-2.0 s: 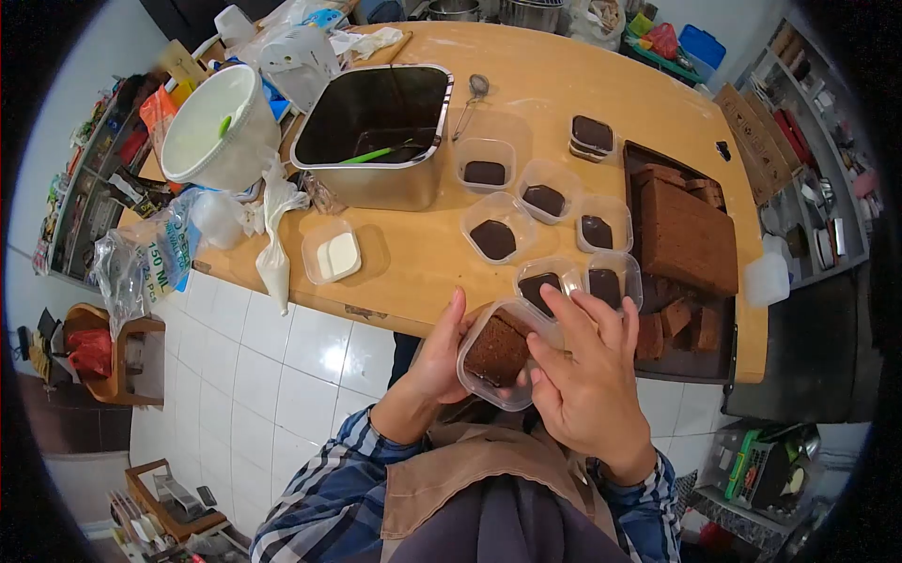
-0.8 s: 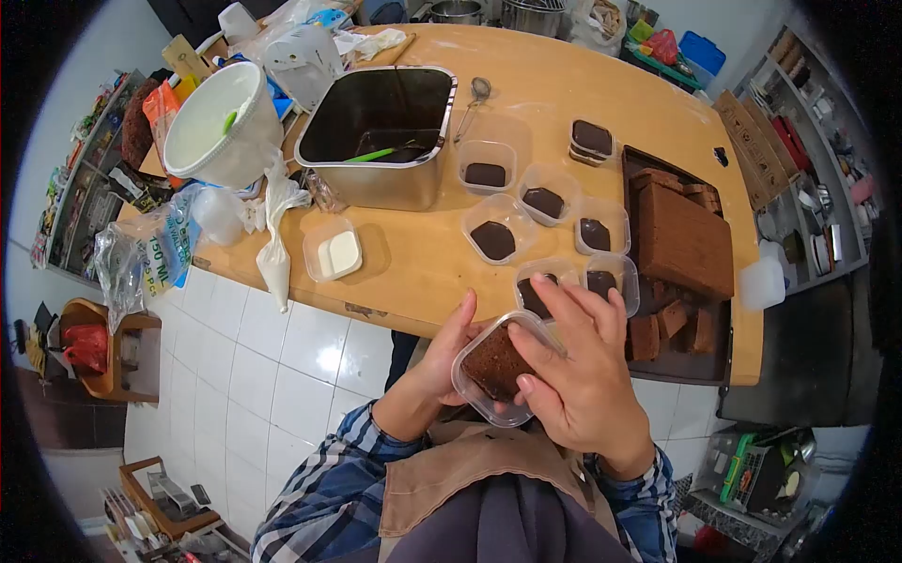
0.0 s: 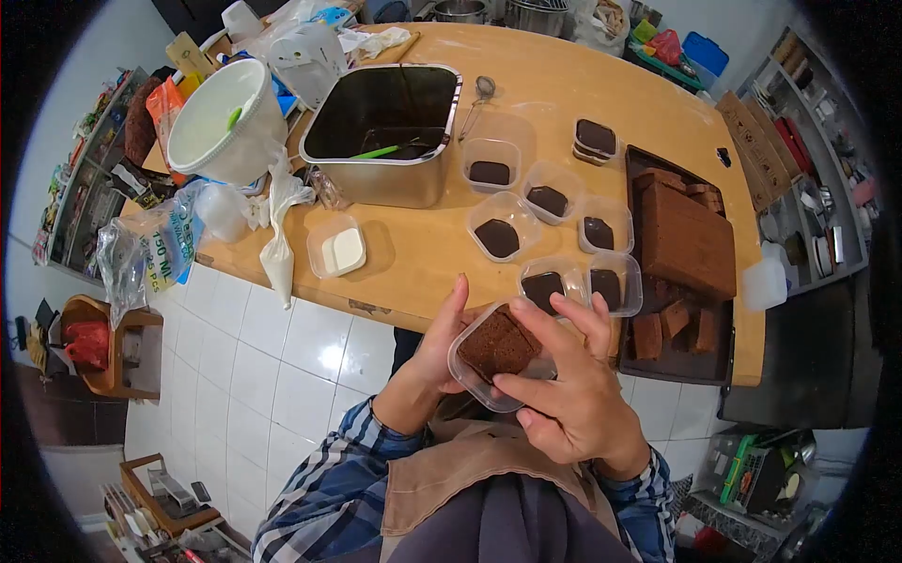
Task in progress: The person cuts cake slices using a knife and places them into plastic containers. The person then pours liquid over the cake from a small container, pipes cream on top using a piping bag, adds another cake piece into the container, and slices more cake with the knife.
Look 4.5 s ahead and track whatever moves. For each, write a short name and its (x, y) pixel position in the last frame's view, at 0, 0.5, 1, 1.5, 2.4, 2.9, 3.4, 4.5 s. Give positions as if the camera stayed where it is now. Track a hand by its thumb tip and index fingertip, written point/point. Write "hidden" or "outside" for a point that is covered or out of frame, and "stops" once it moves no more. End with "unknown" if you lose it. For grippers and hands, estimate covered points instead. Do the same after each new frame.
clear plastic container with cake: (499, 355) (492, 355) (498, 342) (467, 333) (298, 340) (378, 347) (476, 362) (488, 351)
small clear container of milk: (338, 249) (338, 249) (338, 249) (338, 249) (331, 254) (376, 279) (516, 324) (537, 318)
left hand: (440, 277)/(518, 309) (449, 279)/(525, 301) (446, 282)/(523, 300) (417, 281)/(489, 290) (261, 337)/(297, 308) (333, 326)/(378, 309) (446, 313)/(501, 303) (459, 299)/(519, 294)
right hand: (524, 415)/(514, 389) (507, 408)/(486, 376) (604, 367)/(606, 326) (667, 315)/(668, 319) (362, 244)/(363, 249) (445, 268)/(441, 260) (579, 329)/(585, 311) (594, 334)/(603, 308)

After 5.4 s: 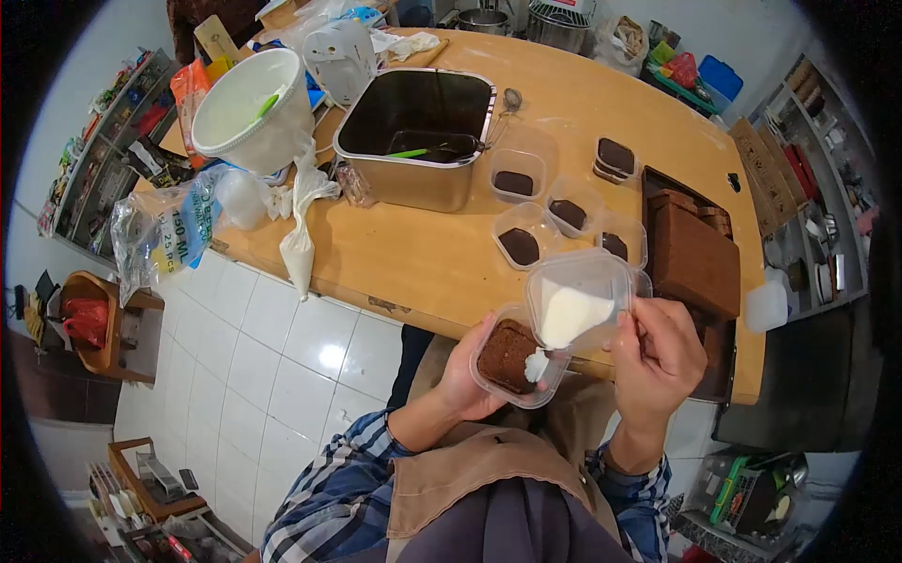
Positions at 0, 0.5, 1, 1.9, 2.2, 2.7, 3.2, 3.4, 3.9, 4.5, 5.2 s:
clear plastic container with cake: (516, 359) (530, 376) (524, 381) (513, 365) (500, 357) (495, 369) (319, 338) (316, 329) (363, 326) (489, 312) (463, 307)
small clear container of milk: (579, 300) (563, 291) (530, 312) (561, 300) (567, 298) (523, 286) (427, 268) (422, 257) (421, 249) stops
left hand: (484, 308)/(545, 313) (498, 319)/(557, 334) (497, 317)/(548, 314) (483, 309)/(543, 315) (461, 306)/(525, 315) (455, 314)/(516, 326) (283, 320)/(332, 306) (277, 315)/(325, 299) (320, 304)/(373, 291) (435, 277)/(505, 270) (417, 282)/(483, 269)
right hand: (620, 321)/(631, 303) (611, 314)/(622, 292) (585, 332)/(595, 307) (608, 324)/(620, 299) (613, 321)/(624, 299) (570, 290)/(566, 277) (461, 267)/(454, 272) (451, 259)/(445, 264) (464, 311)/(475, 279) (690, 360)/(713, 339) (757, 393)/(768, 387)

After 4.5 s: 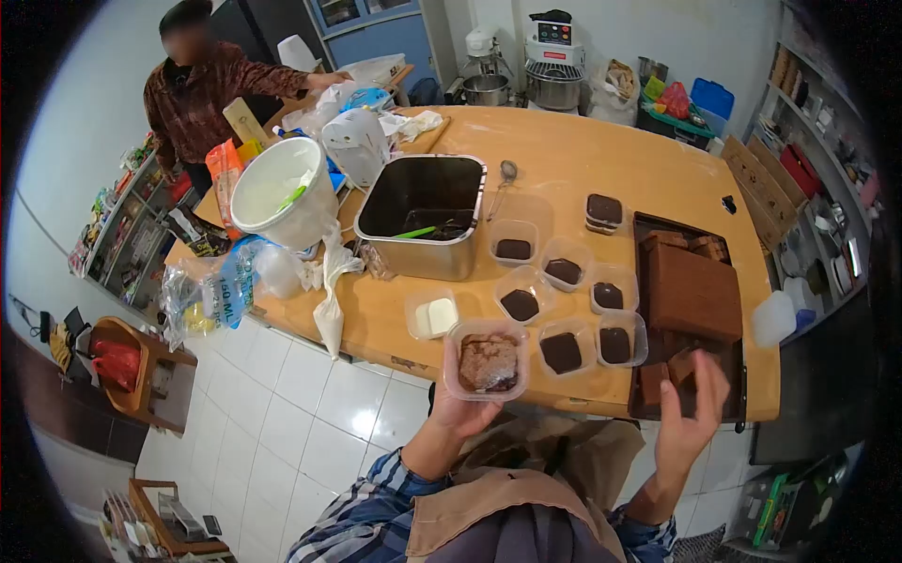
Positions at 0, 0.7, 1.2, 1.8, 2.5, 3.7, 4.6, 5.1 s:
clear plastic container with cake: (486, 360) (465, 358) (467, 352) (441, 360) (277, 397) (530, 385) (580, 404) (578, 406)
piping bag of white cream: (330, 307) (330, 307) (330, 307) (330, 307) (331, 314) (707, 361) (635, 409) (630, 411)
left hand: (440, 334)/(498, 325) (426, 339)/(480, 325) (420, 334)/(477, 320) (400, 341)/(449, 326) (253, 406)/(276, 370) (487, 358)/(542, 356) (537, 380)/(575, 365) (536, 383)/(574, 367)
right hand: (676, 383)/(695, 361) (766, 405)/(778, 396) (770, 392)/(784, 382) (763, 379)/(777, 369) (312, 312)/(320, 297) (757, 352)/(738, 363) (677, 409)/(642, 429) (664, 418)/(628, 441)

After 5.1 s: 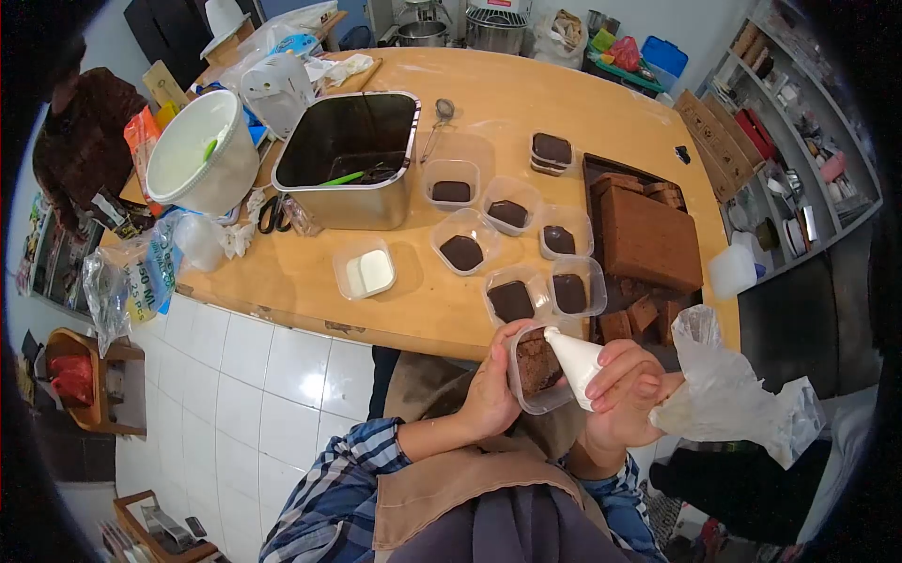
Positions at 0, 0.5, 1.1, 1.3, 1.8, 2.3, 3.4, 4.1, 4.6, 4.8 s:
piping bag of white cream: (603, 372) (584, 381) (582, 383) (582, 386) (586, 393) (599, 392) (603, 374) (601, 397) (589, 403) (602, 378)
left hand: (491, 343)/(531, 321) (484, 340)/(537, 324) (479, 337)/(545, 334) (479, 337)/(545, 334) (466, 331)/(543, 333) (467, 329)/(543, 336) (469, 329)/(538, 337) (476, 329)/(542, 338) stops
right hand: (653, 385)/(607, 408) (628, 389)/(615, 400) (651, 371)/(613, 409) (654, 368)/(620, 415) (639, 355)/(638, 378) (642, 353)/(634, 374) (631, 350)/(626, 345) (623, 380)/(630, 349) (611, 381)/(612, 368) (641, 362)/(619, 359)

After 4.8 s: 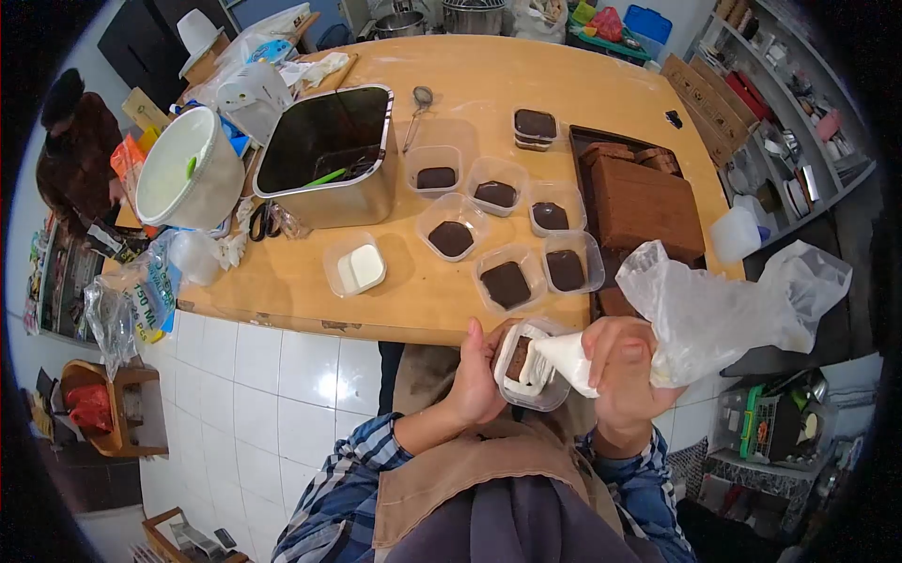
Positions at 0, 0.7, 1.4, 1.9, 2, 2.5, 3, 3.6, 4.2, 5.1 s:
piping bag of white cream: (592, 360) (575, 387) (610, 357) (597, 359) (591, 356) (574, 373) (570, 384) (585, 384) (608, 359) (609, 362)
left hand: (466, 316)/(540, 323) (468, 317)/(540, 322) (453, 314)/(545, 325) (463, 312)/(541, 321) (462, 314)/(543, 325) (465, 312)/(543, 324) (458, 312)/(538, 324) (451, 309)/(539, 322) (482, 311)/(537, 325) (570, 386)/(518, 336)
right hand: (634, 341)/(611, 338) (595, 372)/(588, 359) (723, 333)/(680, 330) (682, 344)/(624, 345) (672, 341)/(620, 348) (604, 360)/(589, 367) (584, 369)/(586, 361) (587, 360)/(588, 320) (660, 316)/(644, 303) (667, 378)/(633, 384)

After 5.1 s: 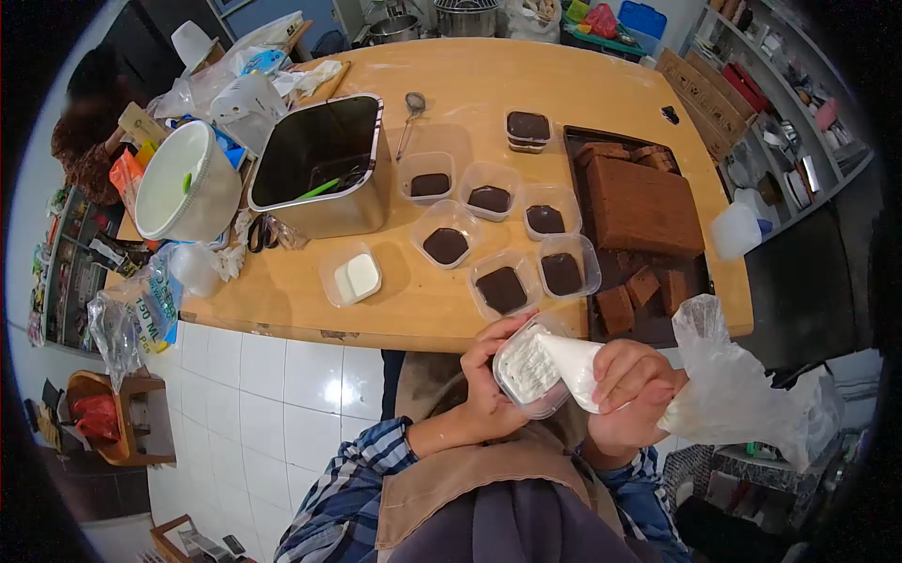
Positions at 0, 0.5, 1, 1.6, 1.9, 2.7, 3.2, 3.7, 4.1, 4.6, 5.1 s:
piping bag of white cream: (599, 372) (592, 368) (589, 368) (576, 386) (566, 386) (580, 386) (587, 386) (578, 390) (588, 388) (600, 373) (582, 356)
left hand: (565, 392)/(510, 344) (563, 390)/(507, 349) (562, 394)/(509, 350) (562, 396)/(509, 349) (565, 397)/(509, 350) (555, 405)/(518, 350) (552, 406)/(519, 348) (553, 402)/(520, 343) (548, 396)/(516, 340) (554, 395)/(521, 338) (556, 397)/(527, 340)
right hand: (658, 388)/(625, 393) (651, 391)/(600, 405) (646, 399)/(597, 405) (644, 402)/(592, 419) (632, 399)/(587, 420) (646, 369)/(604, 384) (667, 349)/(618, 371) (586, 379)/(599, 339) (594, 374)/(613, 326) (652, 355)/(619, 342) (609, 323)/(635, 267)

